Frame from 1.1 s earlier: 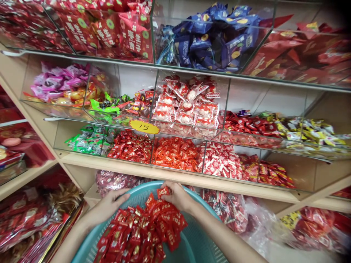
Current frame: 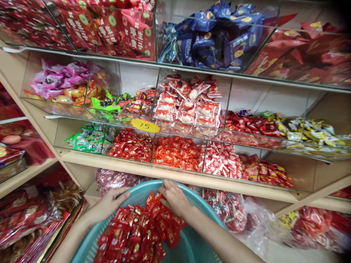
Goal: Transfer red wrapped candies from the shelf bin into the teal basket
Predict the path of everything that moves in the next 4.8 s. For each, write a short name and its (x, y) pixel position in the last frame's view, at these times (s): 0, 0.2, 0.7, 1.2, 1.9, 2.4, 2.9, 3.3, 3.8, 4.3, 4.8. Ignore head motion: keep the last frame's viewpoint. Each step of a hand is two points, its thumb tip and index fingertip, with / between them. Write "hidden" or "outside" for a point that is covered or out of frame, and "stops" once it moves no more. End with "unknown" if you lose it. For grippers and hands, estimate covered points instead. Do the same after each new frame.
red wrapped candy: (159, 197) (158, 198) (150, 203) (147, 202) (148, 204) (148, 204) (148, 204) (148, 204) hidden hidden hidden
red wrapped candy: hidden hidden hidden hidden hidden hidden (176, 160) (175, 189) (170, 192) (176, 190) (175, 199)
right hand: (162, 200)/(160, 194) (158, 203)/(154, 192) (150, 202)/(151, 203) (148, 207)/(149, 201) (160, 172)/(158, 169) (168, 159)/(166, 153) (170, 163)/(172, 157) (169, 190)/(173, 191) (173, 189)/(171, 188) (173, 195)/(173, 187) (171, 204)/(171, 196)

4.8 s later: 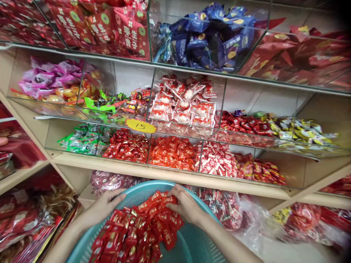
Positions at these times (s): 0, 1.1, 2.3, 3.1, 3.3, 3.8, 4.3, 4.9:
red wrapped candy: (172, 199) (166, 196) (169, 184) hidden hidden hidden hidden hidden
red wrapped candy: hidden hidden hidden hidden hidden hidden (159, 174) (151, 191)
right hand: (167, 205)/(168, 197) (166, 199)/(167, 190) (171, 190)/(171, 184) (176, 166)/(176, 168) (184, 155)/(179, 156) (184, 157)/(180, 159) (156, 176)/(154, 170) (151, 197)/(147, 190)

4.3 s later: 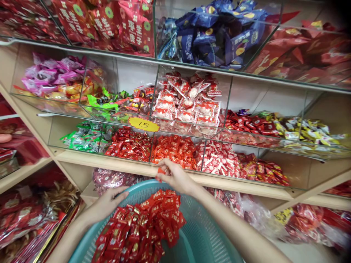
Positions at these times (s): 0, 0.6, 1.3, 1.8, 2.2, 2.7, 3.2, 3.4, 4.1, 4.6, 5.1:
red wrapped candy: (161, 172) (153, 189) (146, 200) (147, 200) (147, 200) (147, 200) (147, 200) (147, 200) (147, 200) hidden hidden
red wrapped candy: hidden hidden hidden hidden hidden hidden (182, 154) (180, 158) (174, 158) (161, 183) (156, 189)
left hand: (132, 193)/(136, 188) (131, 193)/(135, 188) (131, 193)/(136, 188) (131, 193)/(136, 189) (131, 193)/(136, 189) (131, 193)/(136, 189) (131, 193)/(135, 189) (131, 193)/(135, 189) (131, 193)/(135, 189) (138, 183)/(143, 176) (156, 184)/(153, 189)
right hand: (159, 175)/(157, 168) (153, 195)/(149, 188) (145, 205)/(147, 198) (172, 157)/(171, 156) (180, 158)/(182, 157) (183, 163)/(179, 161) (181, 155)/(178, 154) (183, 162)/(175, 158) (176, 159)/(174, 155) (165, 183)/(159, 180) (160, 189)/(157, 185)

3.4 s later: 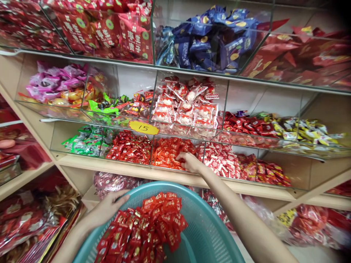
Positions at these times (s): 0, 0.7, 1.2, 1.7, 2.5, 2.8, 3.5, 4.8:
red wrapped candy: (180, 160) (175, 160) (161, 186) (157, 191) (160, 190) (159, 187) (163, 187) (164, 195)
left hand: (132, 196)/(137, 192) (132, 196)/(136, 192) (139, 186)/(144, 179) (157, 187)/(154, 192) (152, 184)/(148, 192) (151, 181)/(147, 187) (146, 177)/(144, 186) (139, 198)/(141, 183)
right hand: (183, 164)/(176, 160) (177, 161)/(174, 158) (166, 186)/(160, 183) (161, 191)/(157, 187) (169, 187)/(168, 194) (169, 185)/(167, 192) (163, 192)/(160, 183) (174, 162)/(177, 159)

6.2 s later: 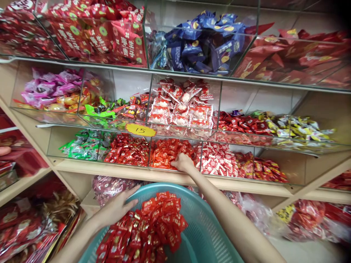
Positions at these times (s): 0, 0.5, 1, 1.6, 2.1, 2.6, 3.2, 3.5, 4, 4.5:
red wrapped candy: hidden (187, 203) (184, 215) (187, 220) (187, 220) (187, 220) (187, 220) (187, 220) (187, 220) hidden
red wrapped candy: hidden hidden hidden hidden hidden (176, 168) (171, 179) (171, 183) (173, 187) (185, 215)
right hand: (172, 163)/(176, 162) (187, 207)/(188, 203) (187, 216)/(186, 211) (189, 179)/(189, 181) (187, 167)/(184, 165) (176, 165)/(177, 164) (175, 182)/(176, 177) (173, 185)/(171, 179) (172, 194)/(172, 186) (192, 215)/(191, 214)

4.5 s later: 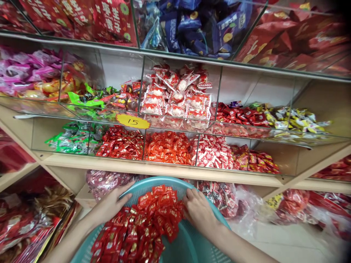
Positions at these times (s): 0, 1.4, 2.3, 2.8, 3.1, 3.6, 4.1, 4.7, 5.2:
teal plastic basket: (155, 229) (155, 225) (154, 218) (155, 217) (154, 218) (156, 221) (157, 227) (156, 235) (157, 234)
red wrapped candy: hidden hidden hidden hidden hidden hidden hidden (171, 157) (178, 202)
left hand: (133, 194)/(135, 182) (151, 180)/(143, 186) (149, 179)/(140, 185) (149, 180)/(142, 184) (149, 180)/(142, 184) (149, 181)/(142, 185) stops
right hand: (187, 206)/(186, 206) (178, 201)/(178, 200) (171, 132)/(176, 135) (166, 135)/(171, 135) (164, 139)/(165, 138) (166, 147)/(165, 145) (160, 154)/(166, 152) (167, 162)/(172, 162) (180, 206)/(182, 202)

